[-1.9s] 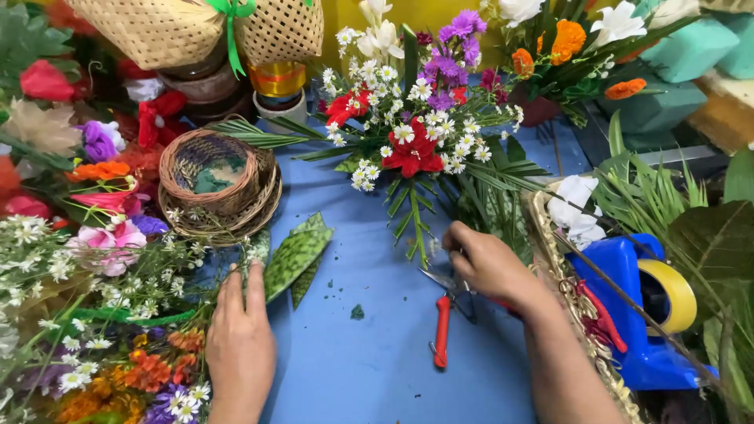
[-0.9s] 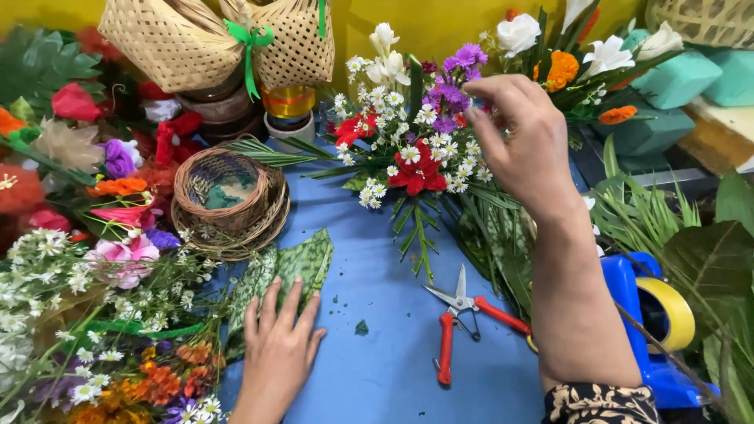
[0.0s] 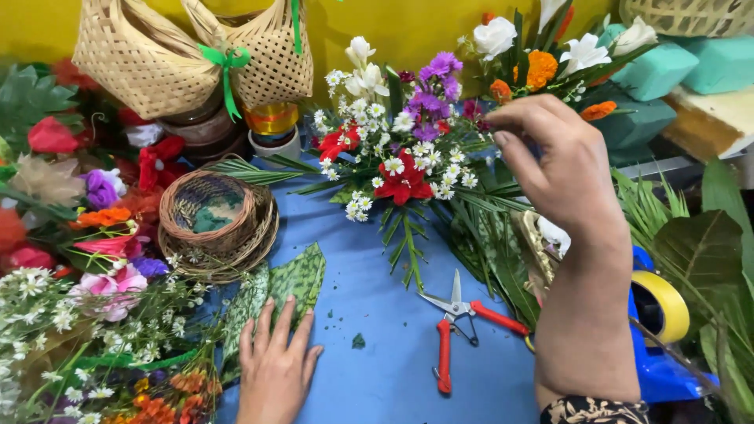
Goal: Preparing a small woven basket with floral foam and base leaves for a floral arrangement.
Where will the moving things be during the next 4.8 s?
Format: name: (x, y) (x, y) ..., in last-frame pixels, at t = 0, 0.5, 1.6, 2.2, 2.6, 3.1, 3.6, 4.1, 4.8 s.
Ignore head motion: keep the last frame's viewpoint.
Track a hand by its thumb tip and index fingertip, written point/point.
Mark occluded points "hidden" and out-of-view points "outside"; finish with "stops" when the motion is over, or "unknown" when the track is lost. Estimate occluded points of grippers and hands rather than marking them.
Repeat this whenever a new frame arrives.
red-handled pruning shears: (458, 313) (458, 313) (458, 313) (458, 313) (459, 314) (456, 315) (470, 264) (463, 224) (464, 223)
broad mottled snake plant leaf: (295, 284) (295, 284) (295, 284) (295, 284) (295, 284) (295, 284) (295, 284) (291, 289) (293, 307)
small white daisy sprig: (484, 127) (477, 204) hidden hidden hidden hidden hidden hidden hidden
left hand: (321, 348)/(310, 311) (322, 349)/(311, 312) (307, 346)/(301, 309) (309, 348)/(295, 304) (307, 348)/(298, 312) (280, 349)/(298, 312) (267, 348)/(288, 300) (316, 343)/(310, 308) (300, 343)/(305, 308)
right hand: (502, 132)/(490, 120) (484, 203)/(477, 196) (505, 77)/(499, 67) (559, 163)/(543, 156) (469, 315)/(477, 305) (495, 319)/(479, 306) (499, 276)/(496, 259) (495, 231)/(501, 222) (373, 352)/(354, 332)

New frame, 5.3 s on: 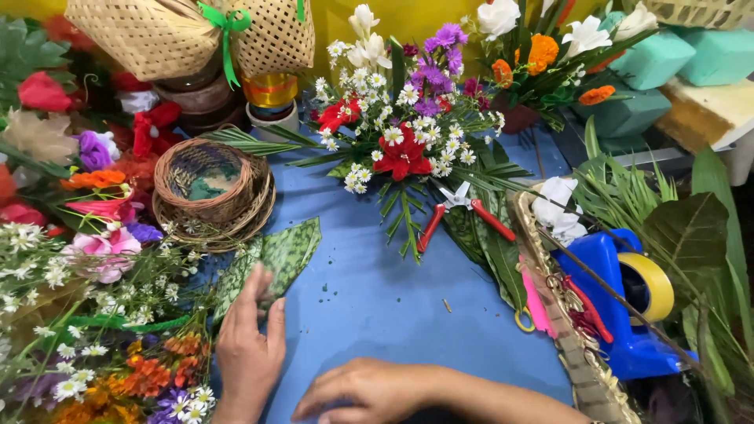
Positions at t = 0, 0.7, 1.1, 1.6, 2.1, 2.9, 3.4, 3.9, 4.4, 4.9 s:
shallow oval wicker basket: (216, 217) (216, 217) (216, 217) (216, 217) (216, 217) (216, 217) (216, 217) (231, 214) (250, 202) (260, 199)
round brown basket nested in wicker tray: (205, 185) (205, 185) (205, 185) (205, 185) (205, 185) (205, 185) (208, 182) (194, 175) (203, 170) (200, 182)
left hand: (277, 303)/(254, 269) (326, 273)/(318, 235) (306, 276)/(301, 242) unknown
right hand: (327, 405)/(300, 404) (361, 322)/(351, 317) (359, 328)/(351, 322) (359, 334)/(351, 326) (360, 337)/(352, 325) (357, 331)/(350, 325) (306, 259)/(294, 242) (274, 223)/(261, 209) (291, 217)/(287, 205) (300, 216)/(296, 202)

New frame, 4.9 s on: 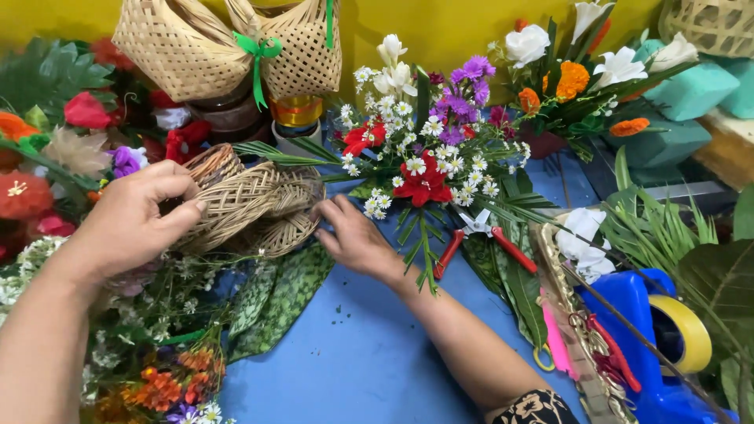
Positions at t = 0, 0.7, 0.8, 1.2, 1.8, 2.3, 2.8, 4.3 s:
shallow oval wicker basket: (280, 219) (281, 207) (281, 205) (274, 219) (344, 312) (387, 367) stops
round brown basket nested in wicker tray: (224, 198) (164, 209) (140, 215) (90, 195) (146, 172) (211, 223) (244, 231) (237, 193)
broad mottled snake plant leaf: (286, 294) (286, 294) (286, 294) (286, 294) (286, 294) (286, 294) (286, 294) (278, 313)
left hand: (200, 204)/(190, 213) (125, 214)/(97, 227) (99, 211)/(81, 231) (37, 184)/(43, 200) (111, 190)/(107, 190) (208, 271)/(202, 268) (256, 279)/(238, 279) (248, 237)/(254, 230)
right hand: (318, 234)/(315, 220) (321, 226)/(320, 214) (320, 228)/(317, 215) (313, 245)/(312, 229) (407, 330)/(400, 321) (435, 310)/(422, 304) (357, 239)/(342, 207) (279, 287)/(249, 274)

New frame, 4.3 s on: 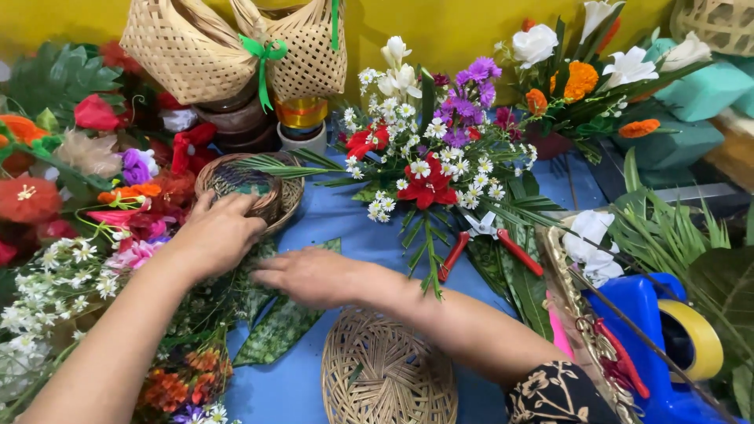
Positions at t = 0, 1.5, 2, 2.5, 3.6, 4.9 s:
red-handled pruning shears: (481, 230) (481, 230) (483, 228) (486, 228) (541, 224) (540, 223)
broad mottled snake plant leaf: (286, 314) (319, 275) (315, 255) hidden (295, 285) (295, 285)
narrow mottled snake plant leaf: (253, 289) (261, 272) (257, 291) stops
left hand: (256, 238)/(262, 231) (304, 348)/(309, 286) (336, 309)/(342, 276) (359, 251)/(364, 250) (358, 270)/(360, 254) (388, 233)/(381, 217)
right hand: (287, 288)/(257, 275) (410, 332)/(389, 286) (489, 251)/(489, 232) (514, 249)/(508, 226) (573, 241)/(571, 226) (427, 226)/(444, 221)

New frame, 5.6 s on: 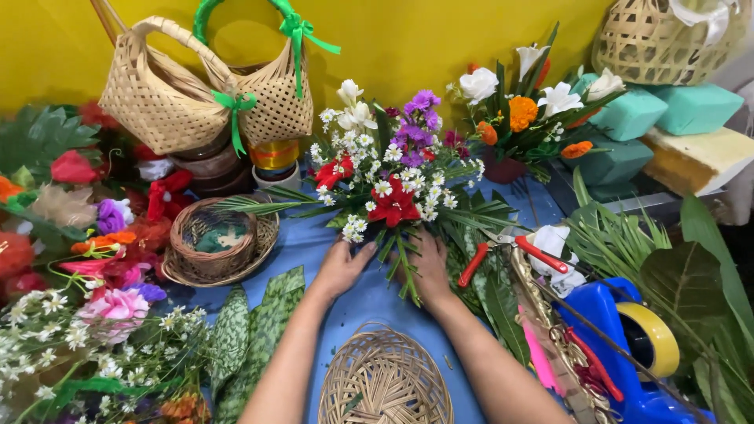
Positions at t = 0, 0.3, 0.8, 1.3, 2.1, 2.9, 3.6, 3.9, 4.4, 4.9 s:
red, white and purple flower arrangement: (391, 178) (394, 177) (399, 173) (400, 171) (406, 185) (408, 184) (403, 180) stops
left hand: (371, 250)/(362, 257) (371, 254)/(365, 250) (381, 253)/(366, 240) (380, 253)/(364, 241) (382, 259)/(371, 249) (384, 258)/(370, 244) stops
right hand: (396, 241)/(412, 223) (398, 253)/(408, 225) (396, 252)/(409, 224) (402, 226)/(417, 208) (420, 243)/(443, 214) (417, 239)/(435, 212) (415, 248)/(430, 226) (410, 243)/(424, 214) (400, 239)/(415, 210) (413, 231)/(416, 224)

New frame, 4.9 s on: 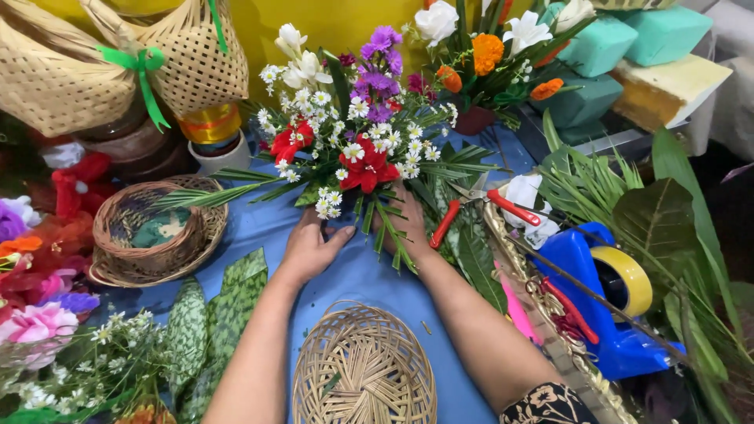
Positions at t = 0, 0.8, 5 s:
right hand: (375, 198)/(379, 190) (382, 214)/(387, 182) (483, 387)/(471, 377)

